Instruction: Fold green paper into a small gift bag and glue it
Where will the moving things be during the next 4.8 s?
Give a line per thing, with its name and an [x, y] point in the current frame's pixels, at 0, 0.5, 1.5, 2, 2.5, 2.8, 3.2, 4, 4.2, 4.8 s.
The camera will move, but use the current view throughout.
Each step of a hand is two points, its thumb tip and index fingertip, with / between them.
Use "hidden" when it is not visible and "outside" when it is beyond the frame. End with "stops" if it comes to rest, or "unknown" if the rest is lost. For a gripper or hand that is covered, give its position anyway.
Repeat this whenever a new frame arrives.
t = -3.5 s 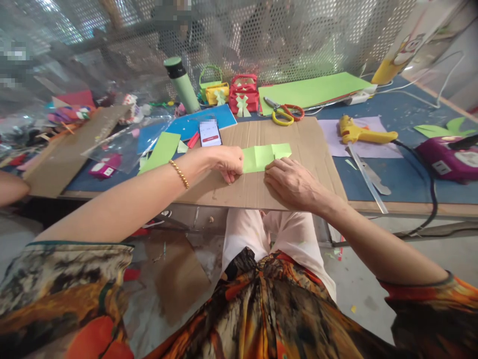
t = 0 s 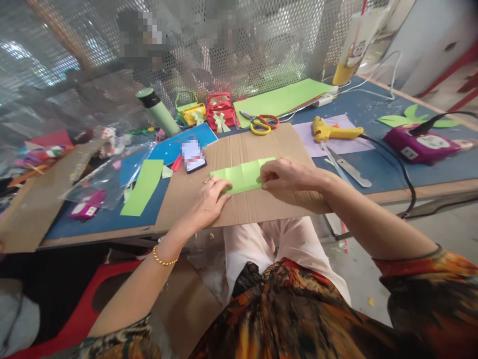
creased green paper sheet: [243, 177] [242, 181] [247, 185] [237, 154] [235, 152] [233, 153] [233, 159] [236, 210] [243, 200] [249, 193]
left hand: [227, 193]/[231, 190] [231, 200]/[227, 210] [235, 201]/[228, 177] [232, 154]/[231, 152] [201, 151]/[205, 145] [202, 159]/[204, 155] [201, 159]/[201, 158] [240, 179]/[234, 179] [241, 163]/[234, 162] [236, 194]/[239, 192]
right hand: [267, 185]/[267, 185] [268, 198]/[270, 203] [249, 170]/[251, 173] [240, 153]/[258, 147] [258, 118]/[270, 127] [259, 121]/[268, 131] [257, 126]/[267, 136] [236, 171]/[252, 165] [239, 165]/[243, 164] [250, 159]/[259, 157]

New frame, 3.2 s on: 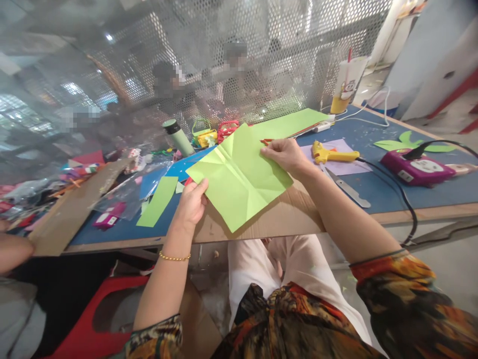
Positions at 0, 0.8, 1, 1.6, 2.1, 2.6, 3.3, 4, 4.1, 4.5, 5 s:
creased green paper sheet: [239, 177] [241, 224] [247, 215] [253, 209] [252, 211] [250, 213] [248, 215] [251, 213] [252, 214] [248, 216] [245, 217]
left hand: [212, 177]/[211, 177] [244, 196]/[239, 195] [246, 181]/[240, 181] [241, 210]/[245, 208] [243, 205]/[242, 194] [235, 190]/[242, 189] [230, 182]/[238, 180] [235, 186]/[238, 188] [239, 189]/[239, 189] [234, 183]/[240, 184] [232, 185]/[238, 186]
right hand: [260, 151]/[270, 158] [241, 189]/[256, 184] [244, 183]/[248, 182] [255, 178]/[263, 177] [261, 187]/[264, 178] [258, 176]/[263, 180] [247, 186]/[252, 190] [257, 179]/[259, 178] [258, 177]/[256, 173] [243, 186]/[240, 175] [241, 187]/[248, 190]

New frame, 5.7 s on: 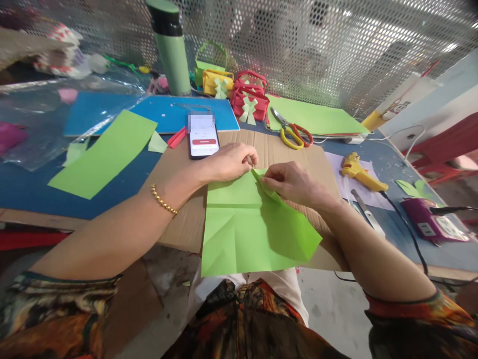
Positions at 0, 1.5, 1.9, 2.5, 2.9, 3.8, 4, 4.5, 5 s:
creased green paper sheet: [252, 221] [253, 222] [249, 219] [242, 216] [234, 213] [233, 215] [237, 216] [240, 219] [244, 218]
left hand: [245, 167]/[255, 168] [246, 165]/[255, 174] [229, 131]/[237, 131] [230, 189]/[216, 170] [225, 193]/[205, 157] [228, 204]/[184, 161] [230, 209]/[191, 160] [225, 211]/[213, 188] [237, 202]/[225, 210]
right hand: [264, 181]/[272, 188] [267, 175]/[259, 180] [266, 178]/[257, 180] [262, 178]/[253, 176] [254, 183]/[253, 176] [253, 187]/[251, 175] stops

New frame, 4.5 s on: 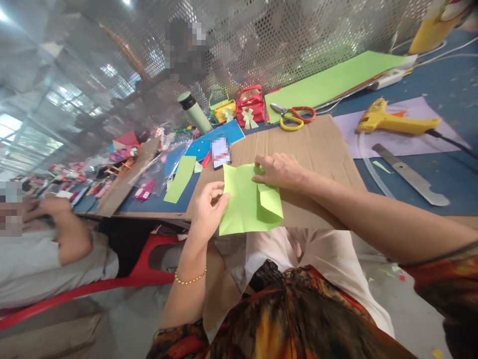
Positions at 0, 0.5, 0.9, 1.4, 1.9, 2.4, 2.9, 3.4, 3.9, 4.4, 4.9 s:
left hand: [228, 194]/[223, 183] [235, 188]/[232, 195] [233, 195]/[229, 198] [234, 191]/[241, 185] [239, 189]/[245, 187] [232, 189]/[235, 193] [230, 189]/[232, 193] [236, 194]/[238, 189] [233, 194]/[235, 188] [235, 195]/[236, 183] [225, 180]/[230, 173]

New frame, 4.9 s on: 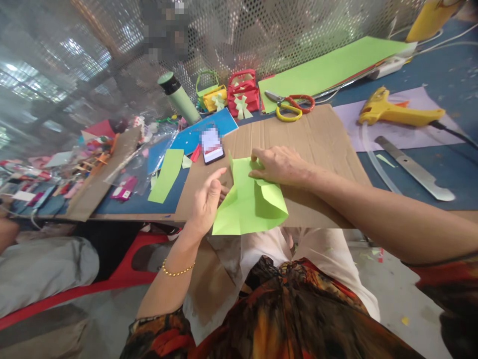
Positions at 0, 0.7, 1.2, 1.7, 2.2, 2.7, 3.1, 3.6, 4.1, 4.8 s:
creased green paper sheet: [249, 199] [250, 200] [251, 200] [253, 199] [259, 198] [259, 199] [261, 198] [263, 200] [270, 203] [268, 201]
left hand: [221, 178]/[225, 169] [222, 207]/[216, 191] [222, 213]/[226, 203] [238, 234]/[232, 194] [238, 209]/[251, 196] [237, 203]/[242, 204] [238, 200]/[245, 200] [236, 176]/[233, 175] [239, 180]/[234, 181] [242, 170]/[228, 175]
right hand: [252, 173]/[255, 161] [251, 173]/[255, 161] [252, 174]/[255, 160] [252, 173]/[255, 161] [253, 171]/[255, 160] [253, 172]/[257, 161] [257, 171]/[257, 161] [256, 174]/[257, 164] [261, 175]/[265, 171] [250, 178]/[262, 171]

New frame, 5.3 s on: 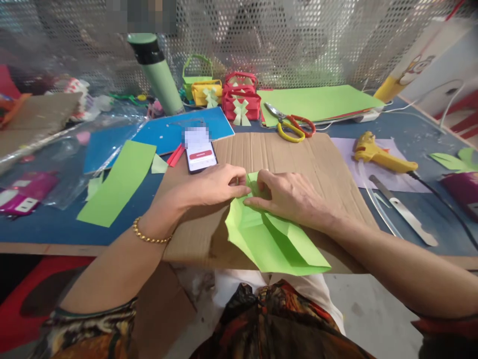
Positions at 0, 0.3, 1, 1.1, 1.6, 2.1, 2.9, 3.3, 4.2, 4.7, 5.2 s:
creased green paper sheet: [269, 228] [272, 235] [275, 238] [275, 238] [275, 238] [273, 237] [275, 235] [275, 237] [260, 232] [260, 223] [268, 227]
left hand: [247, 191]/[235, 192] [252, 187]/[236, 193] [242, 192]/[239, 195] [242, 192]/[239, 195] [240, 191]/[238, 195] [245, 191]/[239, 195] [242, 187]/[235, 200] [248, 200]/[236, 202] [244, 198]/[232, 199] [256, 198]/[235, 198] [250, 201]/[232, 201]
right hand: [248, 198]/[262, 191] [259, 189]/[256, 186] [259, 196]/[261, 192] [258, 199]/[264, 194] [252, 199]/[265, 194] [259, 185]/[256, 187] [250, 194]/[250, 196] [251, 196]/[249, 189] [255, 185]/[247, 182] [338, 159]/[324, 163] [364, 163]/[375, 157]

